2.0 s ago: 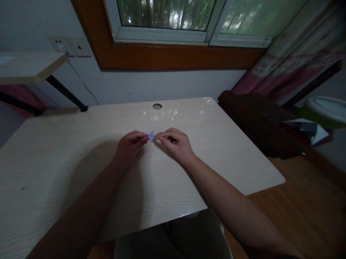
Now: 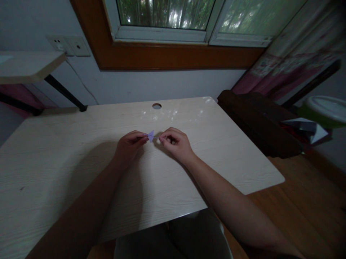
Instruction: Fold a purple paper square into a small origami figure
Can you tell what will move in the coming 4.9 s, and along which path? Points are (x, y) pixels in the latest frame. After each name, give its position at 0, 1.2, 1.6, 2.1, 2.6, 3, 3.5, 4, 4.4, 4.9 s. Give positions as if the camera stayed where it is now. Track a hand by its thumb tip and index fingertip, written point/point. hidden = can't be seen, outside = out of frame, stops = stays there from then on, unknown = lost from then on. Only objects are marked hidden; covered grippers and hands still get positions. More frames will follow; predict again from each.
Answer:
small purple origami figure: (151, 135) (152, 137) (152, 137) (152, 136) (153, 139) stops

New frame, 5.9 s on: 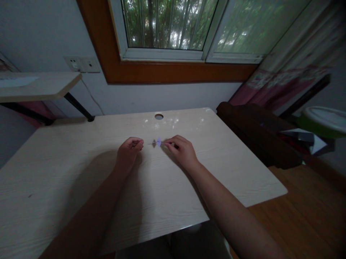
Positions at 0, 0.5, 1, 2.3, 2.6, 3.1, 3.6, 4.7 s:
small purple origami figure: (159, 142) (161, 141) (158, 143) (154, 146) stops
left hand: (143, 142)/(142, 142) (139, 139)/(137, 139) (147, 145)/(147, 146) (149, 146)/(151, 145) (149, 145)/(151, 146) (149, 145)/(150, 147) (149, 146)/(151, 146) (151, 149)/(151, 150)
right hand: (167, 144)/(165, 144) (168, 143)/(167, 143) (166, 144)/(164, 144) (163, 147)/(161, 147) (162, 147)/(161, 147) (162, 148)/(161, 148) stops

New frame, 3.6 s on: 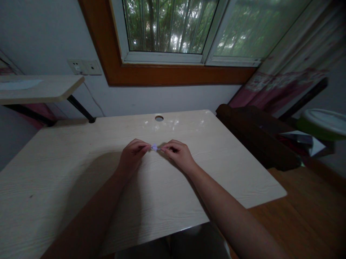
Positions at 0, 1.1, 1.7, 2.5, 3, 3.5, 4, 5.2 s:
left hand: (150, 147)/(151, 148) (151, 150)/(151, 151) (154, 154)/(155, 154) (153, 153)/(155, 150) (153, 155)/(156, 153) stops
right hand: (162, 149)/(161, 149) (161, 151)/(160, 151) (160, 154)/(158, 152) stops

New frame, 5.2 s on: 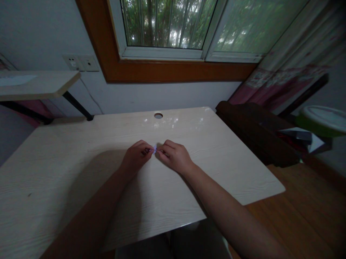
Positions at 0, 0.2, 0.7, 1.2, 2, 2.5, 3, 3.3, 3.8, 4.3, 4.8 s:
small purple origami figure: (155, 150) (155, 149) (155, 150) (155, 150) (156, 148) (155, 149) (155, 146) (159, 140) (162, 138) (157, 144) (161, 144)
left hand: (152, 151)/(153, 151) (151, 151)/(154, 151) (154, 154)/(157, 147) (155, 155)/(157, 146) (151, 150)/(154, 149) (151, 149)/(153, 150) (149, 146)/(149, 143) (142, 143)/(142, 140) (142, 144)/(143, 142) (138, 143)/(139, 141) (139, 143)/(139, 142)
right hand: (159, 152)/(159, 151) (159, 152)/(158, 150) (160, 152)/(158, 151) (160, 151)/(158, 150) (160, 151)/(158, 150) (160, 150)/(158, 149) (161, 148)/(161, 148) (164, 145)/(165, 146) (166, 143)/(166, 144) (164, 148)/(164, 147) (172, 147)/(170, 146)

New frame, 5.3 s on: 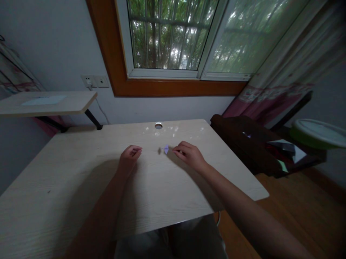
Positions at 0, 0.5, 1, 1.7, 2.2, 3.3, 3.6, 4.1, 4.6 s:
small purple origami figure: (166, 150) (195, 149) stops
left hand: (141, 150)/(141, 149) (142, 152)/(143, 150) (142, 151)/(144, 150) (148, 182)/(150, 159) stops
right hand: (175, 152)/(173, 152) (200, 152)/(200, 154) (188, 158)/(189, 158) (159, 180)/(155, 157) (156, 182)/(152, 158) unknown

